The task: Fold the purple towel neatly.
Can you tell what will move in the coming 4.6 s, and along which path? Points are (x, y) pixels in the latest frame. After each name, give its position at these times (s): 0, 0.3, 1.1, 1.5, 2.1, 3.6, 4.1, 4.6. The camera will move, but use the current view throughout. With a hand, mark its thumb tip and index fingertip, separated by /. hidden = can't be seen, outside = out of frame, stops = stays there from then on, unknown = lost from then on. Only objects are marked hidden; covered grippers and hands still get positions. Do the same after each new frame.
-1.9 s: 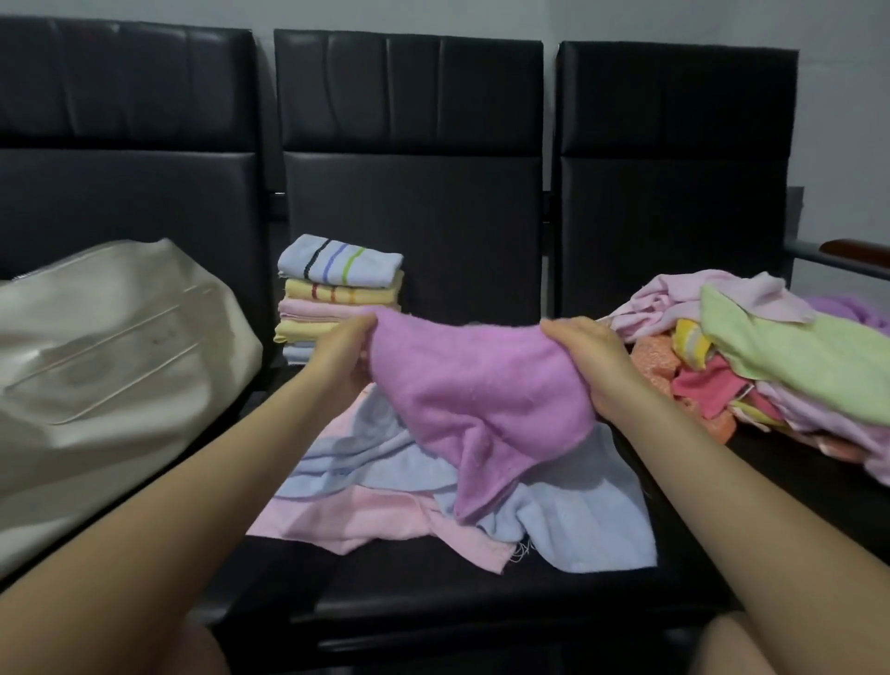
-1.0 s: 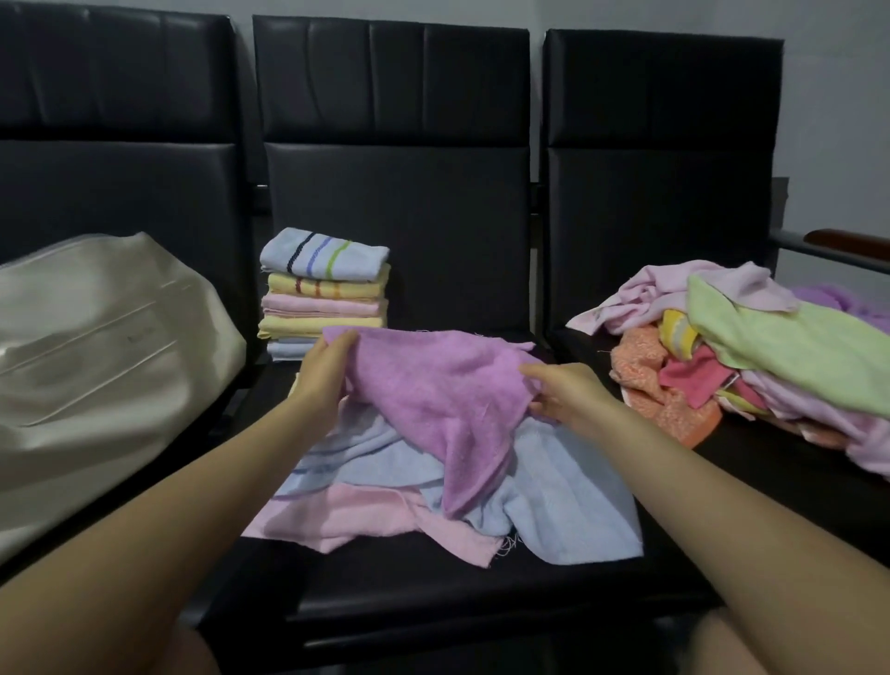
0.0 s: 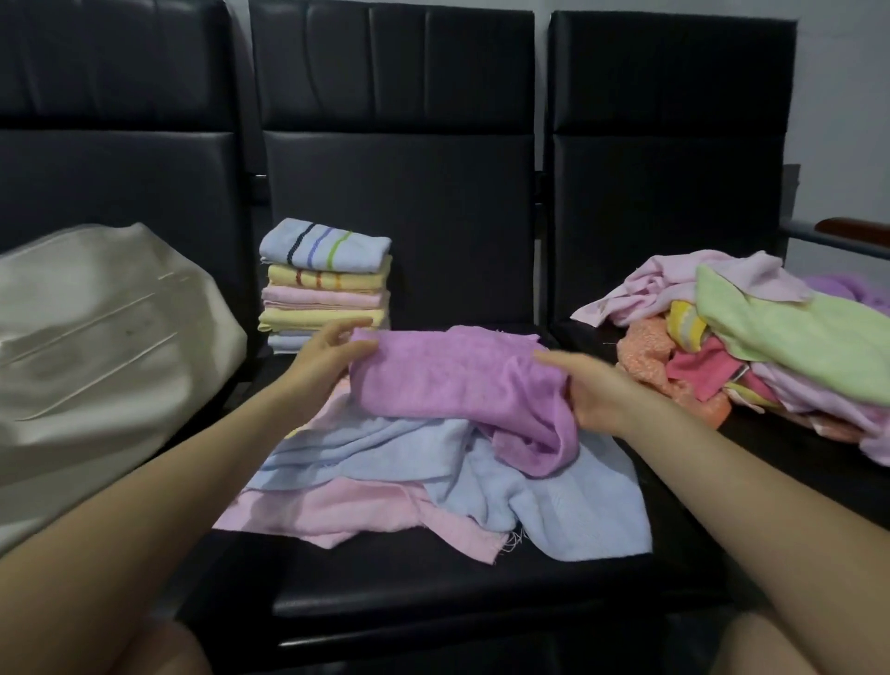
purple towel: (466, 383) (468, 383) (480, 496) (477, 494) (462, 474) (467, 481) (476, 499) (454, 482)
left hand: (376, 346)/(376, 325) (371, 334)/(395, 327) (377, 418)/(363, 432) (398, 348)/(390, 383) (307, 301)/(324, 288) (337, 381)/(342, 377) (375, 343)/(383, 351) (423, 620)/(416, 570)
right hand: (525, 350)/(520, 362) (541, 365)/(533, 368) (581, 430)/(588, 444) (557, 367)/(575, 384) (531, 315)/(548, 339) (553, 361)/(563, 361) (524, 339)/(520, 331) (498, 595)/(496, 560)

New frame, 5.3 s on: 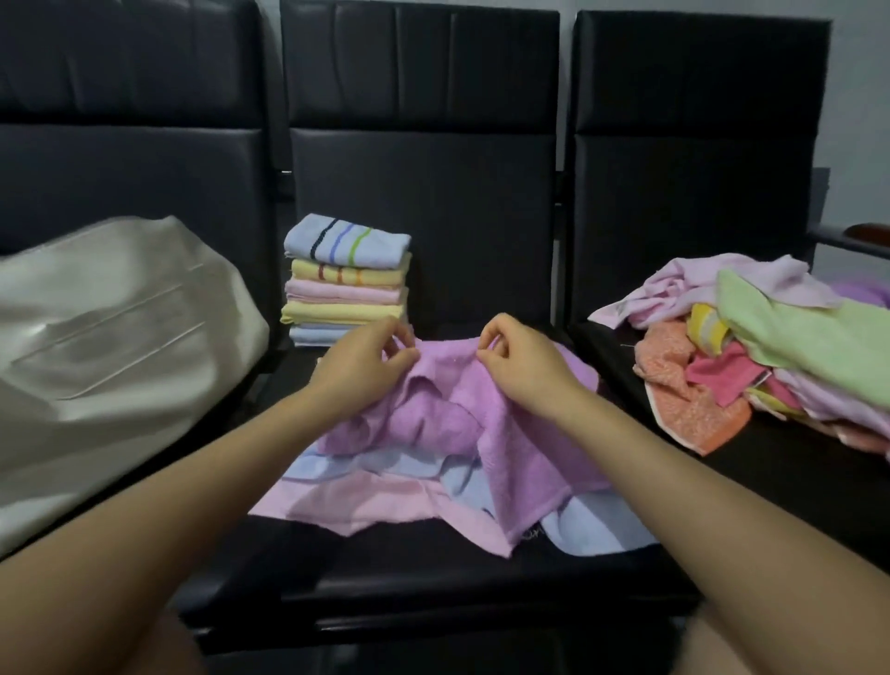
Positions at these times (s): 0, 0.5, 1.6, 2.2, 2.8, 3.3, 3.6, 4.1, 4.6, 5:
purple towel: (466, 418) (465, 410) (463, 406) (458, 403) (462, 406) (458, 397) (470, 420) (477, 428) (453, 413) (473, 422)
left hand: (414, 347)/(411, 346) (427, 391)/(426, 393) (411, 354)/(380, 360) (376, 363)/(372, 373) (391, 359)/(386, 368) (380, 313)/(388, 320) (386, 375)/(381, 388) (399, 403)/(364, 416) (397, 303)/(400, 324) (427, 345)/(427, 358)
right hand: (486, 351)/(481, 352) (445, 421)/(461, 395) (560, 372)/(558, 376) (550, 345)/(552, 356) (572, 383)/(564, 384) (553, 330)/(554, 337) (573, 392)/(577, 403) (639, 347)/(626, 372) (585, 372)/(581, 375) (535, 383)/(554, 382)

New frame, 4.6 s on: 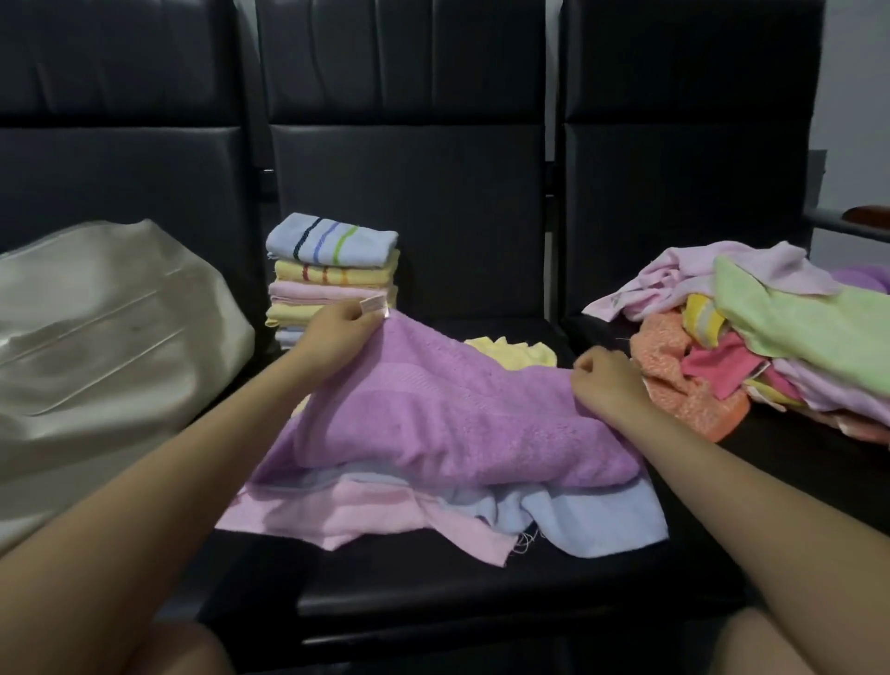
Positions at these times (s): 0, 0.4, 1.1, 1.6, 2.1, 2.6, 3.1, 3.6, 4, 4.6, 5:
purple towel: (445, 415) (466, 421) (456, 423) (457, 420) (473, 401) (406, 186) (451, 389) (449, 456) (448, 471) (441, 464) (425, 458)
left hand: (381, 303)/(385, 325) (415, 346)/(415, 359) (400, 356)/(385, 375) (398, 354)/(379, 372) (375, 321)/(351, 357) outside (271, 124)/(247, 181) (315, 310)/(313, 334) (332, 345)/(325, 353) (436, 461)/(444, 460) (477, 610)/(482, 529)
right hand: (579, 368)/(574, 371) (527, 382)/(546, 380) (513, 384)/(521, 391) (531, 379)/(547, 381) (589, 317)/(583, 314) outside (578, 124)/(579, 93) (520, 306)/(510, 293) (499, 334)/(509, 322) (555, 424)/(560, 428) (591, 475)/(572, 444)

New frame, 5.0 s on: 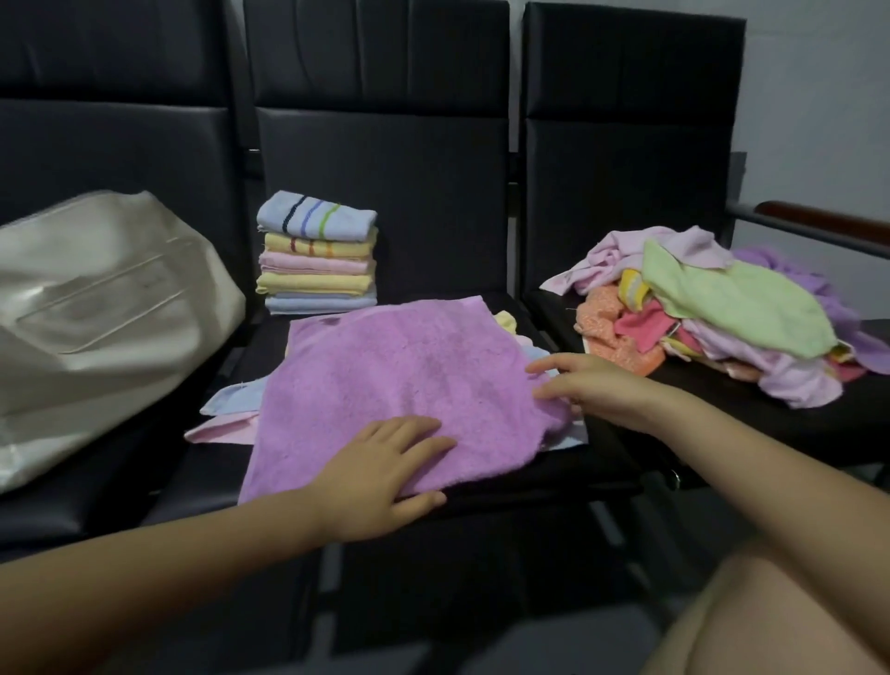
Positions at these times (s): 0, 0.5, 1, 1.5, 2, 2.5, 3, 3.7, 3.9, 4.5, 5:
purple towel: (403, 390) (410, 397) (407, 383) (404, 365) (411, 376) (405, 382) (401, 355) (418, 353) (425, 351) (421, 344) (399, 344)
left hand: (443, 491)/(448, 441) (434, 483)/(448, 435) (436, 449)/(457, 430) (368, 362)/(325, 360) (315, 368)/(319, 392) (290, 359)/(295, 379) (299, 299)/(297, 317) (346, 303)/(355, 297) (420, 314)/(423, 306) (398, 309)/(417, 309) (396, 308)/(395, 307)
right hand: (532, 398)/(520, 377) (545, 415)/(538, 406) (469, 482)/(463, 423) (500, 335)/(511, 353) (503, 363)/(507, 382) (509, 329)/(494, 327) (486, 288)/(485, 296) (503, 321)/(511, 340) (504, 323)/(523, 346) (494, 309)/(492, 309) (434, 284)/(418, 286)

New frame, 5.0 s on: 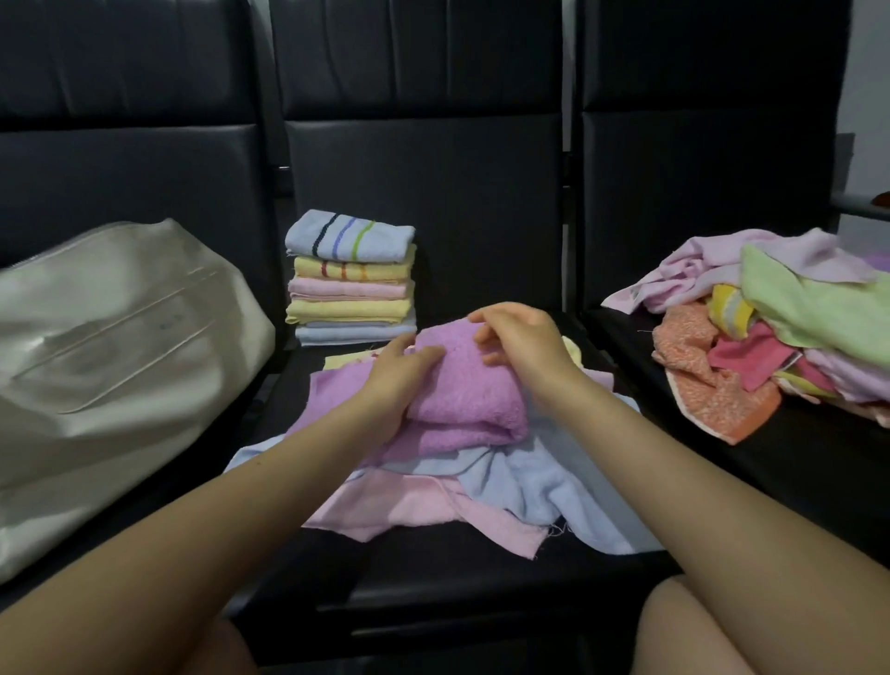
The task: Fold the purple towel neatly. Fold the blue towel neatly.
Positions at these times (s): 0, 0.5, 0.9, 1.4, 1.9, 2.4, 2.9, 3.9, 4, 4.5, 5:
purple towel: (445, 390) (436, 389) (427, 391) (381, 384) (332, 408) (331, 415) (396, 377) (411, 317) (413, 312) (358, 196) (351, 220)
left hand: (441, 345)/(439, 341) (411, 370)/(411, 344) (416, 385)/(405, 352) (335, 327)/(381, 347) (308, 371)/(313, 383) (297, 385)/(305, 415) (365, 334)/(349, 377) (406, 292)/(422, 303) (401, 293)/(405, 305) (302, 190)/(284, 173) (334, 245)/(326, 249)
right hand: (488, 316)/(468, 321) (457, 360)/(469, 338) (459, 353)/(462, 364) (404, 314)/(385, 329) (366, 385)/(381, 375) (329, 392)/(367, 398) (384, 357)/(390, 358) (454, 318)/(432, 321) (448, 333)/(435, 333) (416, 197)/(438, 168) (435, 275)/(428, 295)

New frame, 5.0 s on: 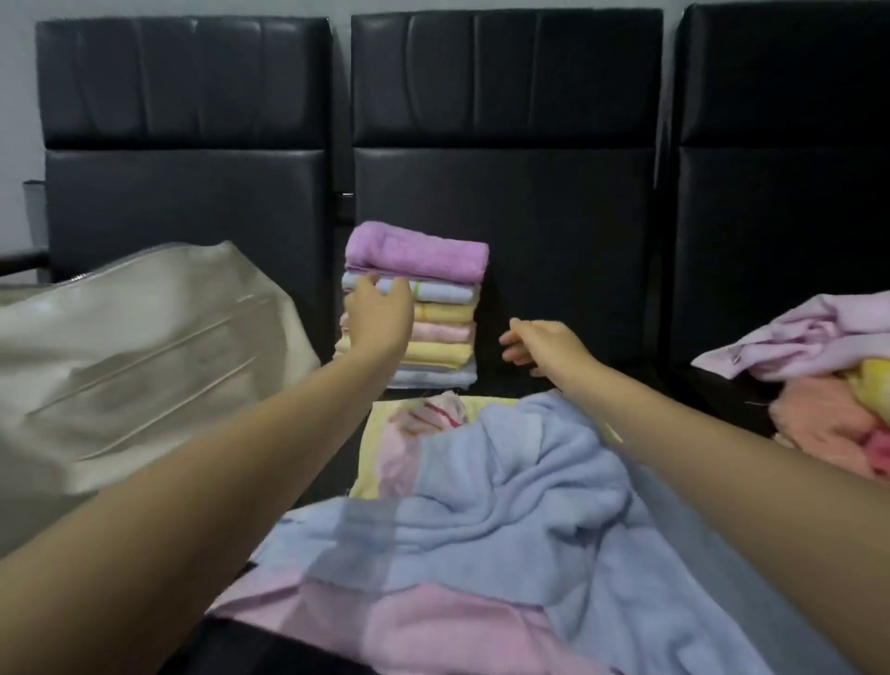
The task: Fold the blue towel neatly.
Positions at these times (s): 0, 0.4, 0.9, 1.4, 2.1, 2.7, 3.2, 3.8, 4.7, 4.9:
plain light blue towel: (521, 522) (526, 489) (566, 463) (573, 506) (583, 522) (586, 520) (570, 490) (567, 506) (526, 435) (525, 444)
left hand: (397, 280)/(386, 282) (472, 382)/(457, 397) (457, 374)/(465, 377) (407, 391)/(409, 408) (393, 405)/(385, 397) (467, 477)/(456, 535) (411, 371)/(418, 360) (475, 483)/(459, 506) (435, 392)/(469, 381) (421, 367)/(442, 359)
right hand: (507, 320)/(497, 342) (551, 408)/(569, 429) (689, 337)/(691, 370) (576, 470)/(561, 436) (625, 385)/(622, 368) (606, 448)/(607, 452) (693, 364)/(680, 364) (638, 407)/(613, 427) (702, 349)/(703, 363) (695, 320)/(680, 343)

